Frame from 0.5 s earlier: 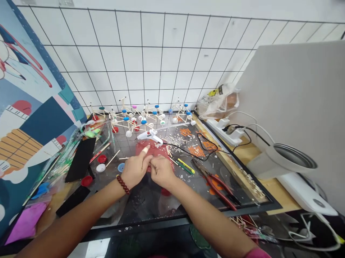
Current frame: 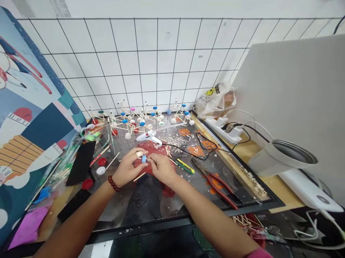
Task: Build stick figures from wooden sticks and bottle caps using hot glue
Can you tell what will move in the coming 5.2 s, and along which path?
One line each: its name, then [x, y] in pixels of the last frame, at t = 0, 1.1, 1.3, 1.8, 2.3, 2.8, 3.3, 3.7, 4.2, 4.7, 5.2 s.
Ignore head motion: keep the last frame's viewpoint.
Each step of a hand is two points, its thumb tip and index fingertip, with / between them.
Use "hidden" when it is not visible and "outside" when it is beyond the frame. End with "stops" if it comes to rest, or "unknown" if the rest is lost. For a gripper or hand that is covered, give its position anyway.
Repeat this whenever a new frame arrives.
light blue bottle cap: [144, 159] [144, 158] [142, 156] [143, 157] [146, 161] [145, 158] [141, 161] [133, 169] stops
light blue bottle cap: hidden hidden hidden hidden hidden hidden hidden [121, 170] [120, 150] [116, 144] [114, 144]
white hot glue gun: [149, 136] [149, 136] [149, 136] [149, 136] [149, 136] [149, 136] [149, 136] [149, 136] [148, 137] [148, 137] [162, 138]
short wooden stick: [148, 159] [147, 159] [147, 156] [146, 158] [148, 161] [147, 158] [137, 161] [136, 168] stops
left hand: [148, 162]/[149, 152] [147, 164]/[144, 149] [145, 161]/[142, 146] [145, 162]/[145, 152] [148, 166]/[148, 156] [148, 164]/[148, 155] [142, 166]/[141, 162] [121, 172]/[125, 164] [117, 149]/[123, 144] [114, 145]/[113, 140] [118, 147]/[108, 134]
right hand: [149, 160]/[147, 164] [149, 160]/[145, 162] [152, 158]/[147, 156] [149, 158]/[146, 160] [149, 159]/[151, 165] [149, 158]/[149, 163] [150, 155]/[151, 161] [151, 154]/[152, 160] [156, 144]/[159, 140] [149, 142]/[151, 140] [157, 146]/[160, 142]

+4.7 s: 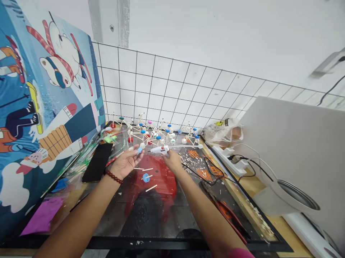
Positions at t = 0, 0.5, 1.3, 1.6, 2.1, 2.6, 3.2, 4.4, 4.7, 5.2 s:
light blue bottle cap: [140, 150] [138, 150] [141, 151] [144, 154] [147, 156] [147, 157] [140, 152] [143, 155] [145, 158] [147, 160]
white hot glue gun: [160, 150] [178, 155] [168, 160] [166, 162] [165, 163] [164, 163] [172, 159] [167, 162] [164, 165] [163, 167]
left hand: [138, 152]/[137, 147] [141, 154]/[133, 140] [142, 152]/[135, 143] [144, 155]/[139, 144] [147, 158]/[143, 146] [148, 159]/[143, 147] [142, 153]/[135, 143] [145, 159]/[143, 149] [146, 162]/[146, 148] [143, 162]/[150, 147]
right hand: [162, 155]/[164, 154] [174, 161]/[176, 157] [166, 166]/[167, 162] [165, 168]/[164, 165] [164, 168]/[163, 167] [164, 168]/[162, 164] [168, 165]/[169, 160] [164, 169]/[164, 165] stops

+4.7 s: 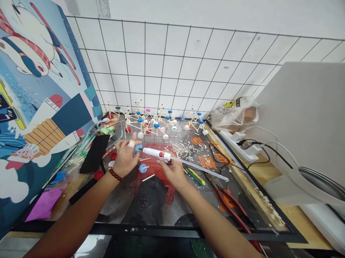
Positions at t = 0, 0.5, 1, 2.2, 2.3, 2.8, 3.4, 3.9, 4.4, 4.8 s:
light blue bottle cap: [139, 148] [141, 150] [135, 146] [141, 148] [138, 144] [125, 135] [119, 132] [140, 145] [154, 156] [156, 160]
white hot glue gun: [158, 155] [157, 158] [163, 151] [160, 153] [162, 153] [164, 149] [163, 146] stops
left hand: [140, 152]/[139, 138] [137, 152]/[143, 137] [137, 149]/[131, 131] [142, 150]/[136, 132] [139, 146]/[131, 131] [128, 138]/[114, 125] [124, 135]/[109, 125] [138, 144]/[134, 139] [151, 156]/[151, 145] [152, 159]/[153, 145]
right hand: [158, 160]/[158, 155] [160, 161]/[157, 156] [161, 157]/[161, 154] [159, 159]/[158, 154] [161, 157]/[160, 153] [164, 155]/[165, 152] [166, 154]/[166, 147] [170, 160]/[176, 165] [155, 166]/[157, 150] [154, 166]/[156, 152]

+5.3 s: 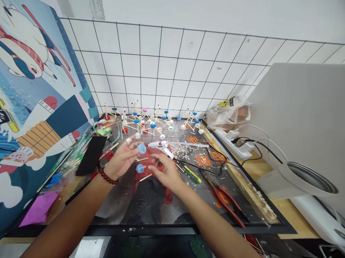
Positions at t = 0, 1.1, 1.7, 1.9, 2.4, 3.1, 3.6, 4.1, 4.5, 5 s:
light blue bottle cap: [140, 168] [140, 168] [142, 167] [142, 165] [144, 158] [149, 160] [148, 156] [150, 160] [150, 159] [152, 157]
light blue bottle cap: [142, 149] [154, 165] [154, 164] [154, 164] [156, 160] [155, 161] [154, 157] [156, 157] [154, 159] [156, 157]
short wooden stick: [143, 167] [143, 167] [145, 165] [145, 163] [148, 158] [145, 160] [144, 156] [152, 159] [150, 158] [148, 157]
left hand: [140, 149]/[137, 136] [137, 174]/[145, 154] [141, 170]/[147, 153] [143, 168]/[148, 151] [145, 164]/[146, 155] [149, 165]/[151, 158] [149, 161]/[151, 153] [146, 160]/[154, 152] [146, 159]/[150, 146] [149, 162]/[151, 144]
right hand: [149, 167]/[148, 157] [154, 170]/[157, 163] [151, 170]/[154, 163] [151, 169]/[154, 162] [152, 166]/[156, 156] [151, 168]/[156, 157] [155, 164]/[153, 152] [155, 162]/[154, 152] [152, 164]/[151, 155] [155, 159]/[154, 155]

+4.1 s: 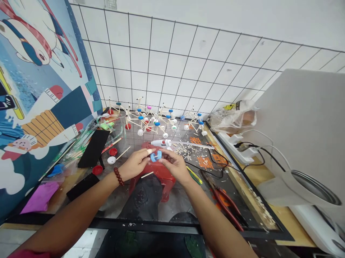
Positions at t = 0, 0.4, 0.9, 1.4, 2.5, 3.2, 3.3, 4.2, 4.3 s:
left hand: [149, 157]/[158, 150] [149, 156]/[154, 144] [152, 159]/[155, 141] [157, 162]/[158, 152] [156, 156]/[159, 153] [156, 160]/[157, 152] [156, 161]/[156, 152] [159, 165]/[157, 150] [160, 166]/[157, 152]
right hand: [158, 160]/[158, 150] [156, 162]/[154, 153] [159, 157]/[157, 153] [156, 162]/[155, 151] [154, 167]/[157, 147] [153, 166]/[154, 153] [153, 166]/[154, 156] stops

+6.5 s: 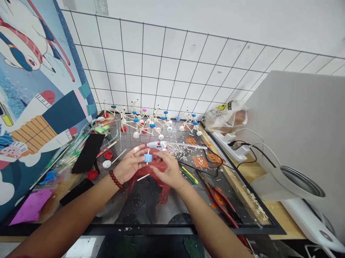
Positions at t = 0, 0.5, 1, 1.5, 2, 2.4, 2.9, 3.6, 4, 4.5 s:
light blue bottle cap: [148, 156] [150, 161] [150, 163] [150, 164] [150, 163] [149, 157] [151, 163] [148, 161] stops
short wooden stick: [148, 152] [149, 156] hidden hidden hidden [142, 155] hidden hidden hidden hidden
left hand: [146, 158]/[145, 146] [151, 165]/[149, 150] [151, 169]/[151, 153] [152, 169]/[150, 152] [152, 169]/[150, 152] [149, 160]/[147, 147] [153, 170]/[153, 159] [151, 169]/[151, 154] stops
right hand: [152, 166]/[152, 154] [153, 167]/[149, 159] [152, 169]/[145, 158] [151, 168]/[145, 159] [152, 168]/[146, 159] [151, 163]/[153, 158] [153, 162]/[150, 162] [150, 165]/[145, 162] stops

